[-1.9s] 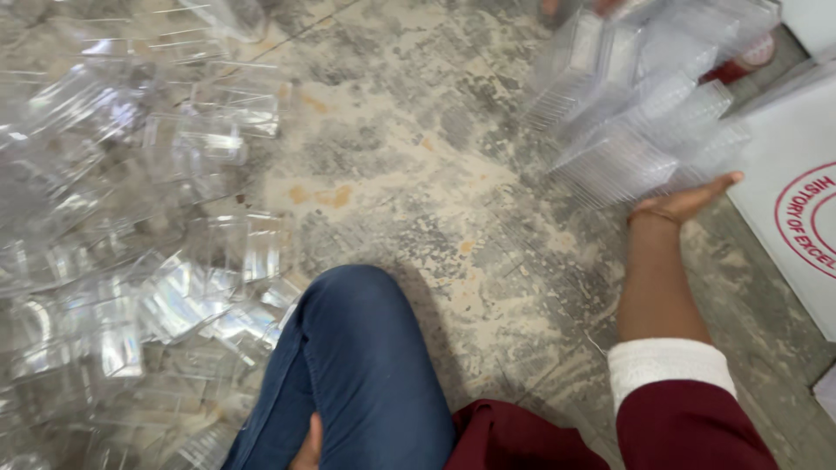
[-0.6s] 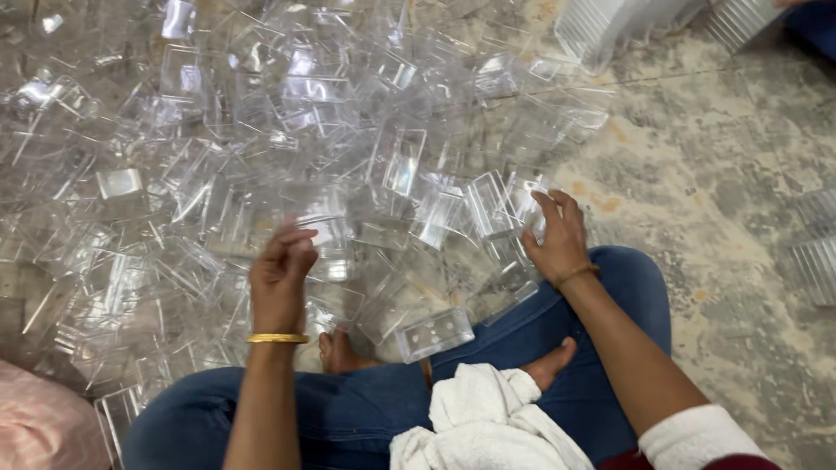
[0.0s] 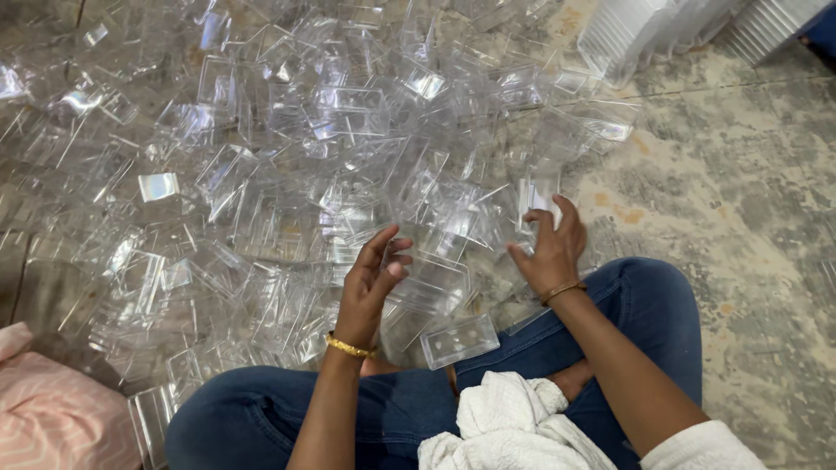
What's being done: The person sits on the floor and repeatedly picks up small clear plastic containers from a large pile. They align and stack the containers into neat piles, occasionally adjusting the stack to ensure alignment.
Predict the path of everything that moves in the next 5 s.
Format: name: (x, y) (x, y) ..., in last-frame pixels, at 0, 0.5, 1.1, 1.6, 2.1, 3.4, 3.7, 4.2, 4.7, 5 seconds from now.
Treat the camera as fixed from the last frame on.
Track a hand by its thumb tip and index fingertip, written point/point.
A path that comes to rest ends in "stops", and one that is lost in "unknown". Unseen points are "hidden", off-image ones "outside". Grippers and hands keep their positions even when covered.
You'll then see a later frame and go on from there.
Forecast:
stack of clear plastic containers: (426, 281) (423, 273) (432, 285) (435, 303) (417, 268) (443, 283) (448, 292) (444, 323) (455, 353) (378, 335)
clear plastic container: (496, 217) (493, 217) (451, 239) hidden hidden hidden hidden hidden hidden hidden
clear plastic container: hidden hidden hidden (468, 218) (453, 208) hidden hidden hidden hidden hidden
left hand: (401, 266)/(394, 227) (397, 256)/(394, 240) (403, 253)/(406, 231) (412, 259)/(423, 235) (372, 242)/(386, 229) (413, 264)/(405, 234) (420, 267)/(427, 230) (435, 287)/(431, 266) (459, 330)/(456, 285) (363, 282)/(365, 255)
right hand: (503, 241)/(523, 208) (491, 241)/(513, 207) (475, 247)/(474, 261) (465, 279)/(458, 286) (472, 199)/(474, 190) (499, 211)/(482, 202) (489, 236)/(472, 227) (471, 286)/(460, 253) (484, 347)/(478, 304) (545, 306)/(543, 254)

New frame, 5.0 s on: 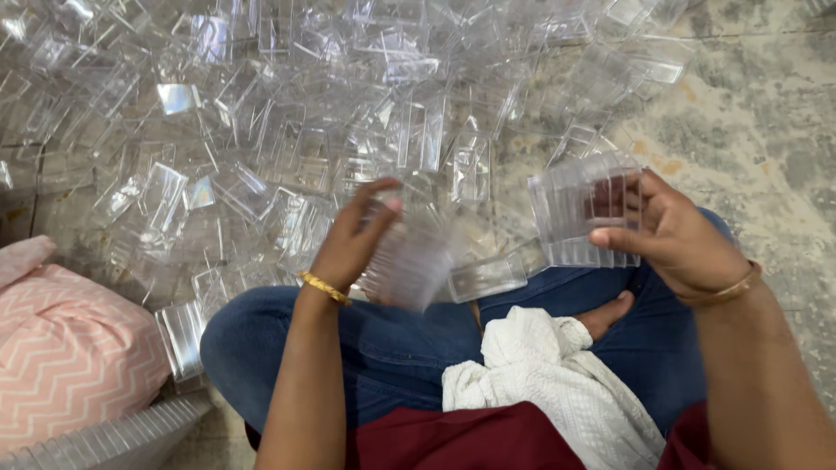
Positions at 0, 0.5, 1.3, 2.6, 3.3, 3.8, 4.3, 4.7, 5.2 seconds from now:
stack of clear plastic containers: (411, 261) (399, 223) (479, 276) (477, 256) (472, 249) (493, 222) (459, 187) (485, 205) (490, 225)
left hand: (402, 205)/(400, 183) (344, 170)/(359, 160) (475, 217)/(470, 194) (463, 219)/(457, 177) (447, 200)/(443, 174) (428, 198)/(426, 173) (463, 220)/(440, 175) (434, 205)/(452, 178) (451, 205)/(445, 180)
right hand: (589, 237)/(587, 188) (510, 291)/(482, 249) (556, 193)/(555, 159) (544, 200)/(522, 190) (539, 221)/(532, 189) (511, 252)/(566, 162) (480, 251)/(511, 159) (534, 218)/(571, 118) (528, 240)/(552, 172)

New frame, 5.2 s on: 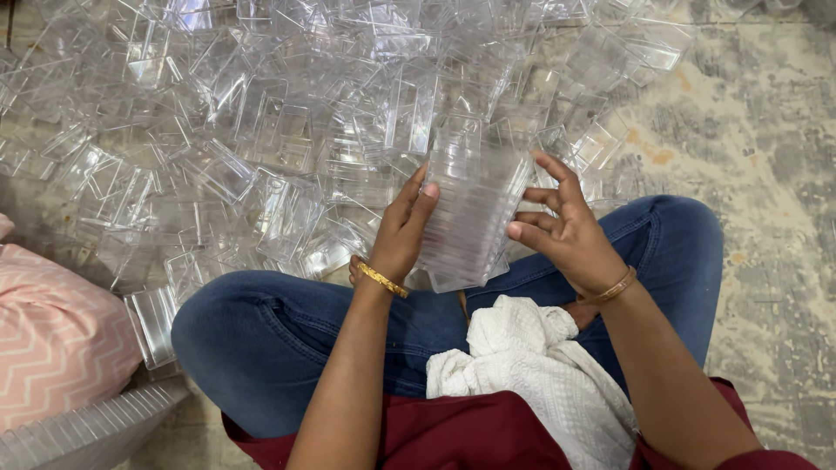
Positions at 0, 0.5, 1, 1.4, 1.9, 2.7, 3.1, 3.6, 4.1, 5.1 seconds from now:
stack of clear plastic containers: (473, 211) (474, 235) (474, 249) (473, 250) (466, 266) (464, 266) (466, 262) (465, 264) (441, 259) (400, 203)
short stack of clear containers: hidden hidden hidden hidden (530, 188) (552, 203) (550, 199) (536, 199) stops
left hand: (433, 189)/(428, 164) (446, 201)/(446, 187) (456, 208)/(449, 178) (461, 216)/(456, 188) (458, 220)/(455, 192) (460, 220)/(458, 192) (459, 219)/(458, 190) (461, 219)/(462, 189) (432, 208)/(433, 187) (348, 163)/(363, 160)
right hand: (510, 228)/(537, 158) (524, 236)/(542, 196) (529, 246)/(542, 210) (538, 236)/(543, 226) (571, 209)/(577, 196) (564, 228)/(585, 190) (560, 223)/(578, 192) (526, 216)/(541, 186) (566, 225)/(555, 193) (489, 282)/(480, 239)

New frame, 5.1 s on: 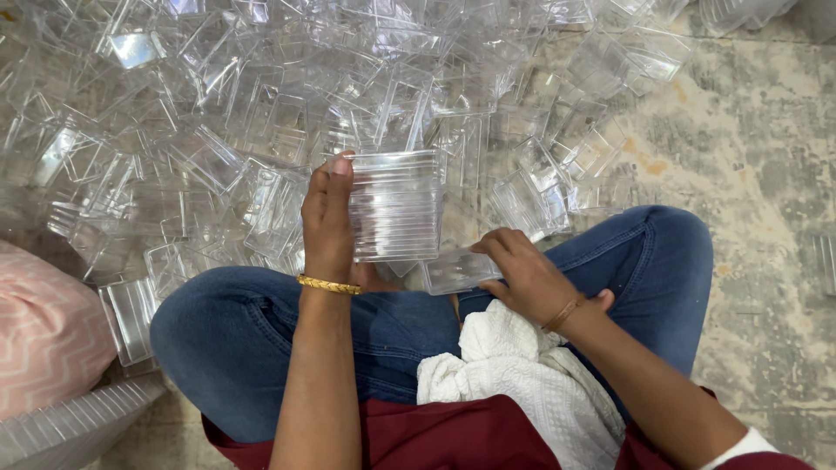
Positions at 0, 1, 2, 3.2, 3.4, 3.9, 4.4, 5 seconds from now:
stack of clear plastic containers: (395, 206) (445, 250) (466, 226) (505, 237) (502, 232) (522, 224) (528, 229) (530, 239)
left hand: (343, 164)/(358, 161) (431, 205)/(430, 178) (428, 189)/(412, 162) (481, 226)/(418, 180) (480, 225)/(413, 176) (514, 236)/(425, 167) (505, 228)/(431, 165) (498, 227)/(438, 171)
right hand: (480, 289)/(473, 246) (547, 210)/(544, 168) (526, 276)/(550, 209) (561, 287)/(565, 221) (566, 288)/(570, 222) (584, 288)/(589, 220) (581, 295)/(595, 216) (584, 298)/(598, 211)

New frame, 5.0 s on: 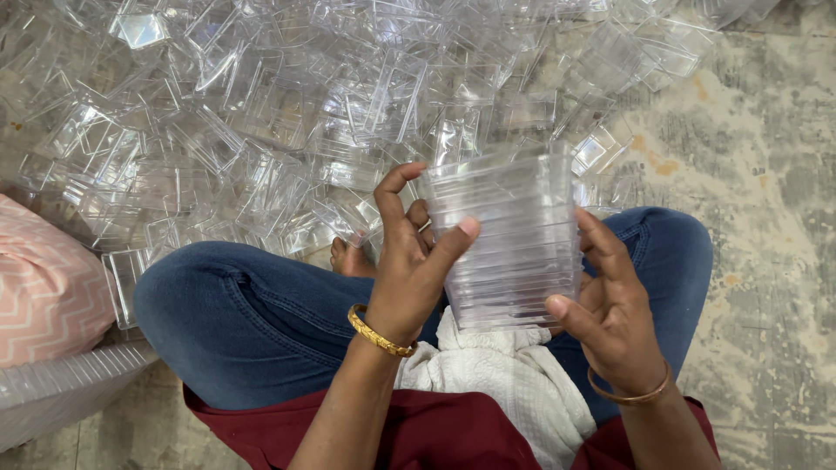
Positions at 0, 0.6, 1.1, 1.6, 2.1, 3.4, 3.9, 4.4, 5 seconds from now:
stack of clear plastic containers: (503, 238) (521, 286) (527, 279) (486, 252) (426, 212) (460, 210) (473, 263) (486, 270) (489, 269)
left hand: (467, 224)/(416, 165) (487, 280)/(459, 194) (486, 305)/(456, 179) (469, 283)/(416, 173) (406, 252)/(344, 154) (465, 234)/(410, 164) (397, 216)/(464, 205) (461, 243)/(444, 198) (465, 247)/(446, 203)
right hand: (553, 300)/(576, 213) (695, 200)/(768, 149) (601, 269)/(614, 214) (523, 297)/(547, 223) (528, 262)/(521, 207) (463, 289)/(503, 214) (548, 261)/(564, 185) (534, 276)/(548, 236) (539, 275)/(550, 237)

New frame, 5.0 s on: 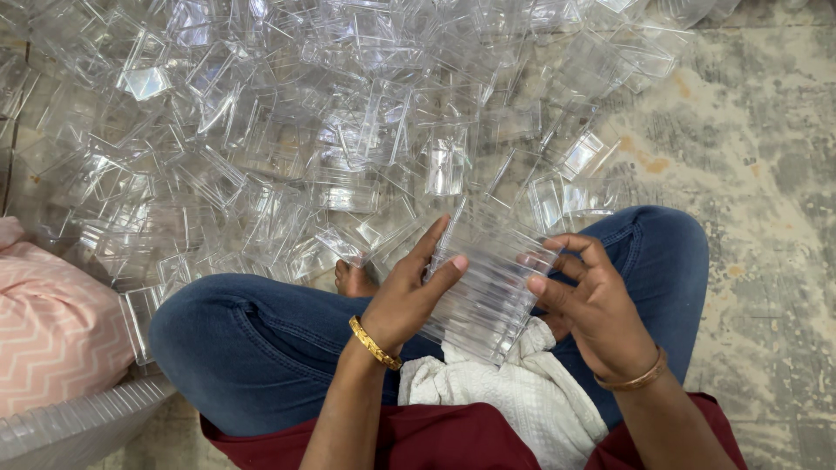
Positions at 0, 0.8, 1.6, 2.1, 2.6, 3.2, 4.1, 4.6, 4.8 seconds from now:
stack of clear plastic containers: (490, 281) (487, 301) (487, 293) (423, 216) (414, 214) (424, 247) (422, 263) (426, 258) (439, 255)
clear plastic container: (545, 205) (545, 205) (545, 205) (545, 205) (541, 191) (444, 202) hidden hidden hidden
left hand: (463, 262)/(444, 219) (471, 281)/(462, 230) (473, 273)/(461, 226) (394, 183)/(388, 140) (378, 161)/(386, 147) (404, 179)/(415, 150) (410, 195)/(410, 177) (404, 192)/(411, 171) (406, 184)/(419, 177)
right hand: (538, 282)/(547, 245) (558, 283)/(548, 247) (523, 324)/(536, 237) (567, 214)/(571, 183) (557, 187)/(562, 168) (478, 184)/(470, 168) (533, 143)/(534, 125) (500, 215)/(480, 194) (488, 277)/(484, 215)

